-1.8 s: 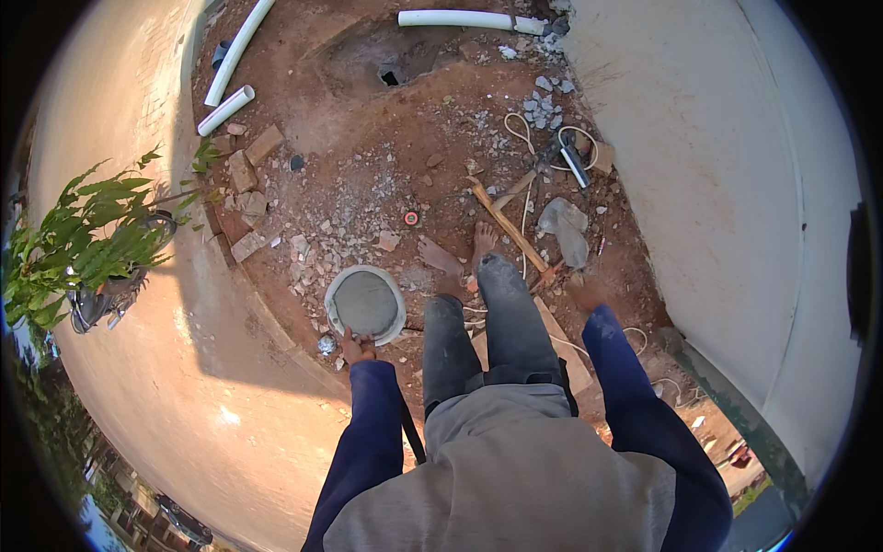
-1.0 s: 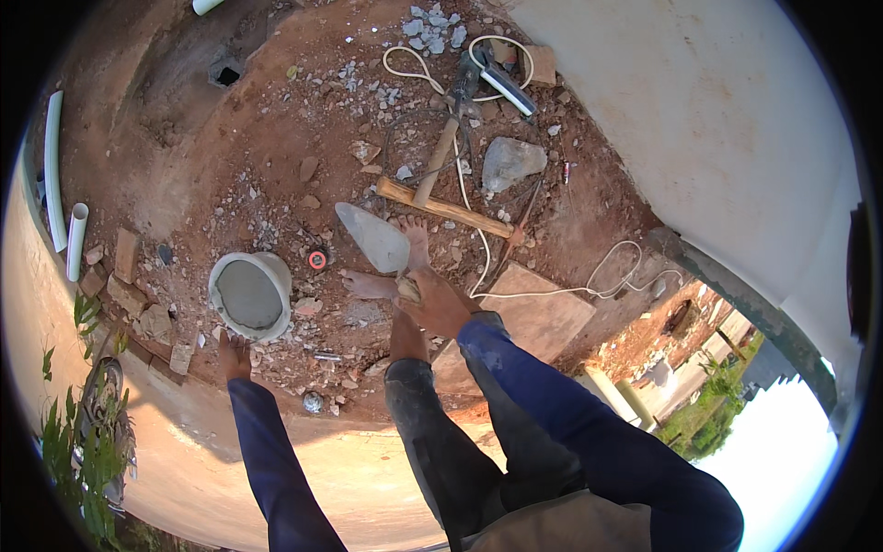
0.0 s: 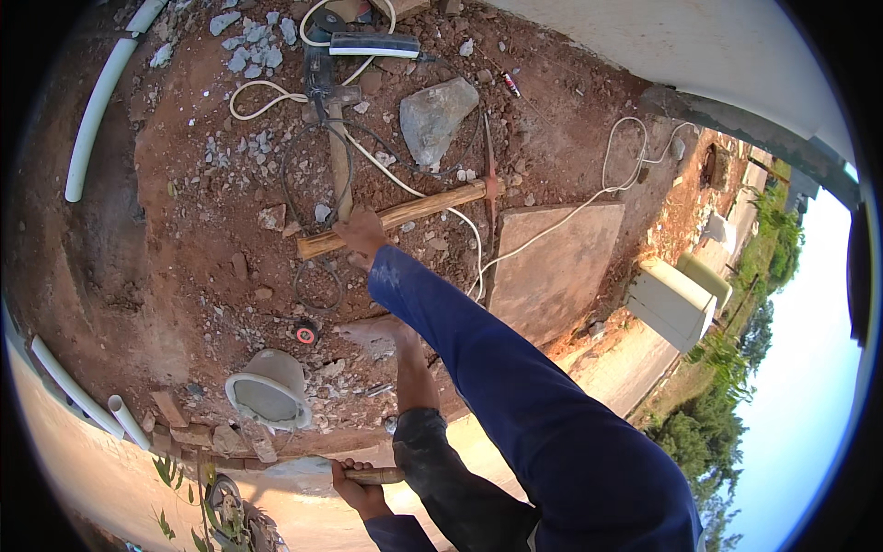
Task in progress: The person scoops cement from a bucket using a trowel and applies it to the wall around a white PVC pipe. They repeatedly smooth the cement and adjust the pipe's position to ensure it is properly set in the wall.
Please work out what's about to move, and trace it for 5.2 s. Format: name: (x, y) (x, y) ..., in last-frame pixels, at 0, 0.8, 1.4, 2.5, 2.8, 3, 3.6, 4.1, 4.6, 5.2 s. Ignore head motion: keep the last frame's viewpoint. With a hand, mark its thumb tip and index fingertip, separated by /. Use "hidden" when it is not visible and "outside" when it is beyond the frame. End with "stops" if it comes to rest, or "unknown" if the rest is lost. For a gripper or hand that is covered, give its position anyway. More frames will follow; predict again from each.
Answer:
pointed trowel with wooden handle: (320, 471) (261, 459) (279, 481) (228, 458) (224, 416) (230, 407) (150, 329) (58, 304) (70, 285) (82, 266)
short wooden-handled hammer: (339, 159) (572, 194) (558, 167) (558, 167) (558, 167) (558, 167) (558, 167) hidden hidden hidden
pickaxe with long wooden handle: (407, 213) (407, 213) (404, 210) (623, 200) (596, 151) (565, 156) stops
teal angle grinder: (320, 66) (320, 66) (320, 66) (320, 66) (320, 66) (320, 66) (320, 66) (303, 60) (397, 28) (496, 52)
power strip with white cord: (374, 46) (374, 46) (374, 46) (374, 46) (374, 46) (374, 46) (374, 46) (374, 46) (433, 33) (464, 45)
left hand: (326, 460)/(341, 466) (279, 458)/(293, 467) (290, 483)/(307, 490) (250, 457)/(259, 466) (254, 414)/(267, 425) (265, 425)/(282, 436) (186, 348)/(198, 356) (81, 327)/(96, 329) (81, 344)/(71, 332) (117, 286)/(115, 290)
right hand: (341, 241)/(351, 224) (596, 202)/(588, 208) (370, 214)/(365, 230) (608, 204)/(609, 204) (579, 213)/(584, 210) (554, 252)/(559, 242) (455, 236)/(457, 236) (284, 70)/(321, 72) (375, 32)/(407, 38) (486, 42)/(485, 43)

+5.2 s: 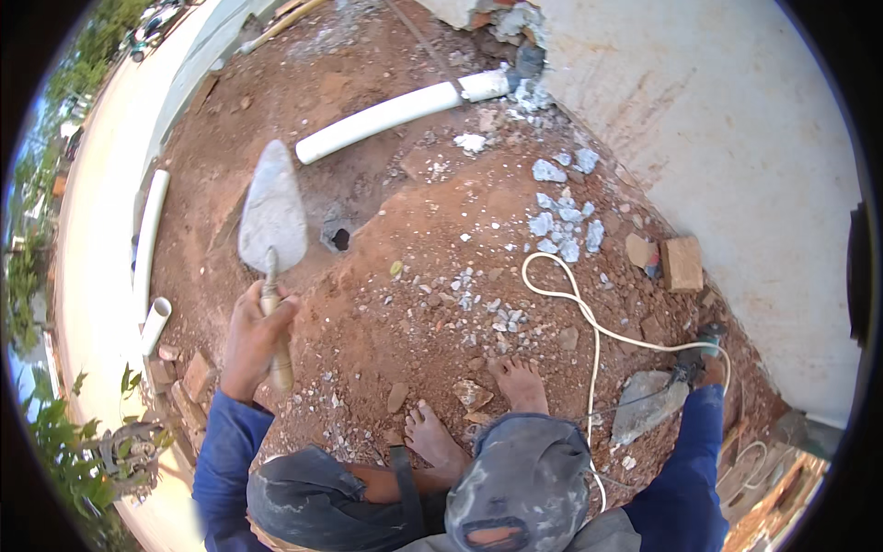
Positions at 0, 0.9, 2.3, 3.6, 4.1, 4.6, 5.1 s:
pointed trowel with wooden handle: (273, 232) (653, 220) (673, 231) (554, 282) (499, 360) (484, 336) (521, 255)
power strip with white cord: (697, 345) (709, 372) stops
left hand: (288, 299)/(280, 297) (408, 338)/(414, 330) (340, 342)/(343, 332) (431, 296)/(421, 264) (436, 330)/(427, 327) (355, 365)/(344, 352) (286, 535)/outside
right hand: (697, 339)/(694, 339) (661, 273)/(676, 256) (687, 275)/(698, 265) (599, 307)/(586, 312) (546, 374)/(539, 371) (520, 348)/(526, 351) (539, 314)/(553, 323)

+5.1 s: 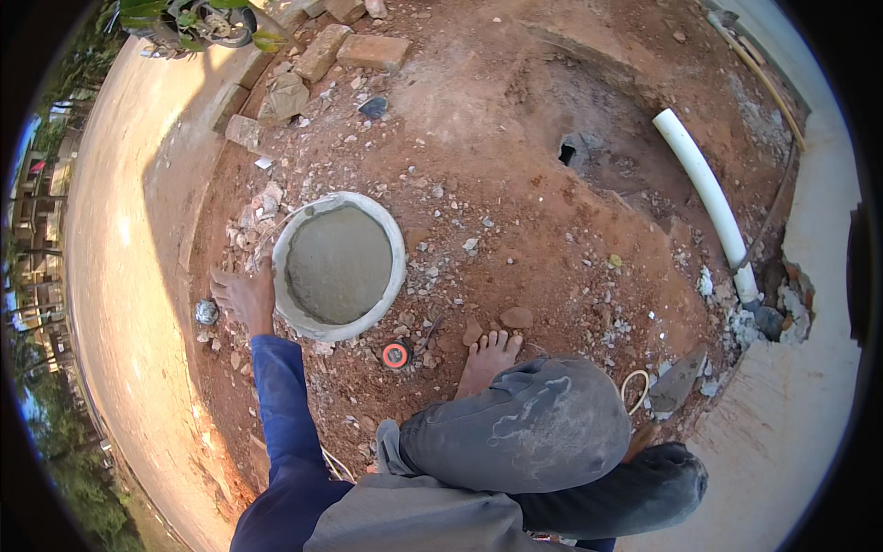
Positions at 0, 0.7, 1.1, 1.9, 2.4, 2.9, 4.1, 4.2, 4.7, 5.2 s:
pointed trowel with wooden handle: (673, 388) (667, 430) (685, 446) (704, 382) (725, 368) (717, 319) (698, 340) (693, 351) (716, 346) (701, 349)
white bucket of cement: (338, 265) (399, 261) (666, 285) (648, 304) (617, 298) (655, 321) (656, 321) (657, 322) (664, 330) (661, 330)
left hand: (261, 261)/(216, 271) (319, 194)/(306, 223) (689, 250)/(668, 256) (654, 250)/(639, 257) (619, 234)/(616, 235) (664, 264)/(660, 264) (665, 267)/(663, 270) (666, 266)/(664, 269) (676, 279)/(674, 280) (669, 278)/(669, 279)
right hand: (637, 419)/(624, 427) (643, 463)/(622, 465) (659, 466)/(645, 471) (686, 409)/(679, 409) (707, 397)/(708, 398) (710, 354)/(712, 354) (692, 383)/(695, 382) (684, 389)/(687, 389) (701, 371)/(705, 377) (698, 381)/(698, 384)

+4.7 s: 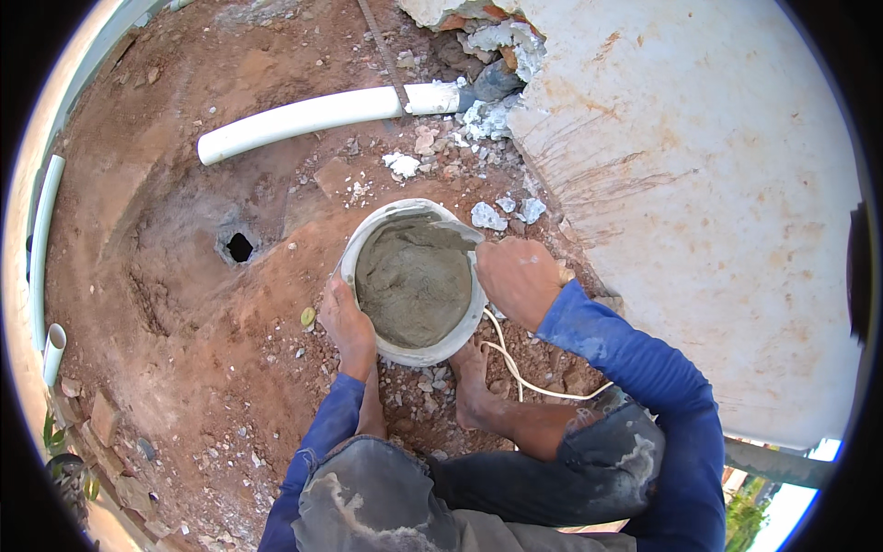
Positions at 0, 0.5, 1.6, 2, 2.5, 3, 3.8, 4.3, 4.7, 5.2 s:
pointed trowel with wooden handle: (459, 235) (452, 257) (440, 298) (427, 276) (371, 168) (501, 164) (439, 293) (426, 295) (405, 271) (487, 120)
white bucket of cement: (413, 282) (408, 285) (409, 288) (383, 288) (381, 289) (385, 286) (408, 289) (382, 290) stops
left hand: (334, 279)/(346, 264) (331, 285)/(344, 268) (321, 292)/(333, 278) (292, 305)/(302, 292) (292, 313)/(302, 303) (303, 308)/(318, 288) (332, 293)/(344, 275) (298, 294)/(313, 284) (278, 311)/(303, 295) (234, 344)/(256, 327)
right hand: (478, 277)/(492, 269) (493, 280)/(499, 278) (474, 341)/(470, 324) (466, 317)/(468, 293) (434, 212)/(438, 220) (549, 199)/(564, 202) (472, 322)/(486, 311) (464, 328)/(477, 320) (438, 306)/(449, 299) (504, 150)/(509, 167)

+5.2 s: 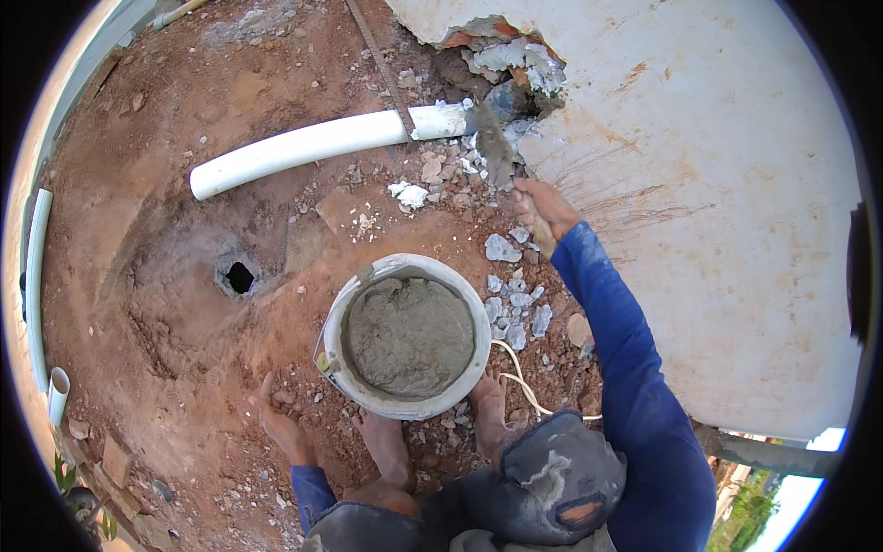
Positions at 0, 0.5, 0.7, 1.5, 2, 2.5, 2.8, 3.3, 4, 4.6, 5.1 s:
pointed trowel with wooden handle: (498, 152) (481, 273) (475, 254) (535, 152) (554, 118) (541, 118) (492, 253) (439, 313) (461, 337) (445, 335) (387, 197)
white bucket of cement: (407, 335) (401, 336) (397, 335) (404, 336) (403, 336) (408, 336) (411, 338) (436, 345) (426, 341) (401, 335) (399, 338)
left hand: (249, 397)/(268, 376) (311, 357)/(328, 345) (307, 356)/(321, 343) (306, 349)/(321, 334) (308, 347)/(318, 334) (308, 350)/(317, 336) (314, 347)/(328, 331) (367, 339)/(368, 318) (332, 338)/(346, 323) (302, 334)/(317, 324) (304, 346)/(317, 336)
right hand: (516, 184)/(523, 202) (536, 292)/(554, 285) (518, 283)/(535, 274) (557, 170)/(568, 184) (574, 157)/(589, 163) (554, 148)/(548, 168) (558, 272)/(564, 262) (476, 337)/(480, 330) (495, 368)/(509, 357) (483, 362)/(492, 346) (466, 235)/(472, 245)

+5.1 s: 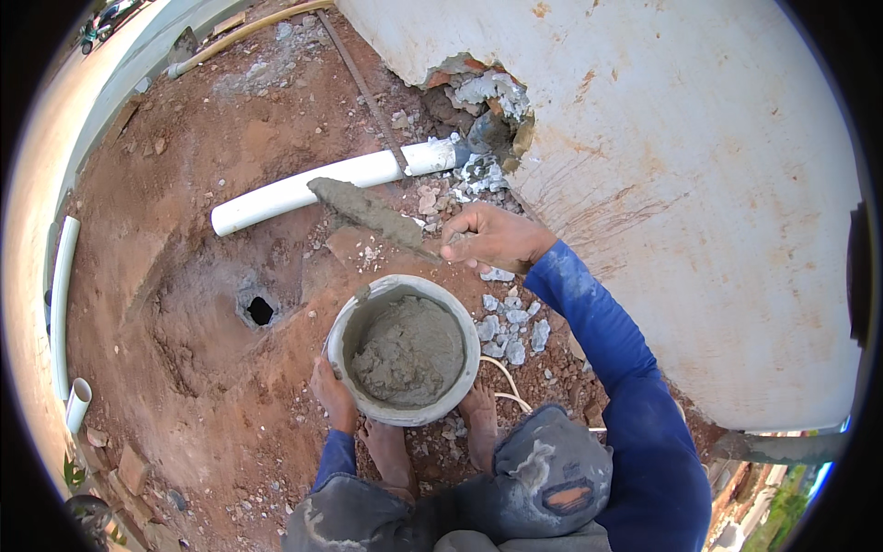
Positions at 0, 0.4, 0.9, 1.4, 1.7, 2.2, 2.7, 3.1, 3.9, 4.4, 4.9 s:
pointed trowel with wooden handle: (384, 221) (553, 132) (497, 304) (454, 337) (466, 370) (455, 359) (383, 338) (518, 155) (465, 350) (459, 362) (440, 359)
white bucket of cement: (404, 349) (411, 351) (433, 347) (446, 349) (447, 349) (427, 347) (404, 347) (411, 353) (441, 350) (428, 348) (415, 343)
left hand: (321, 359)/(334, 351) (327, 363)/(341, 360) (356, 351)/(367, 339) (390, 346)/(396, 331) (380, 348)/(386, 330) (348, 350)/(362, 333) (320, 351)/(335, 339) (325, 361)/(338, 351) (378, 355)/(380, 336) (350, 353)/(362, 336) (333, 351)/(349, 340)
right hand: (453, 249)/(462, 260) (573, 159)/(591, 185) (538, 318)/(546, 313) (485, 369)/(491, 361) (494, 388)/(505, 381) (491, 382)/(504, 374) (444, 363)/(462, 363) (534, 179)/(537, 197) (491, 379)/(499, 371) (492, 384)/(505, 376) (478, 384)/(495, 377)

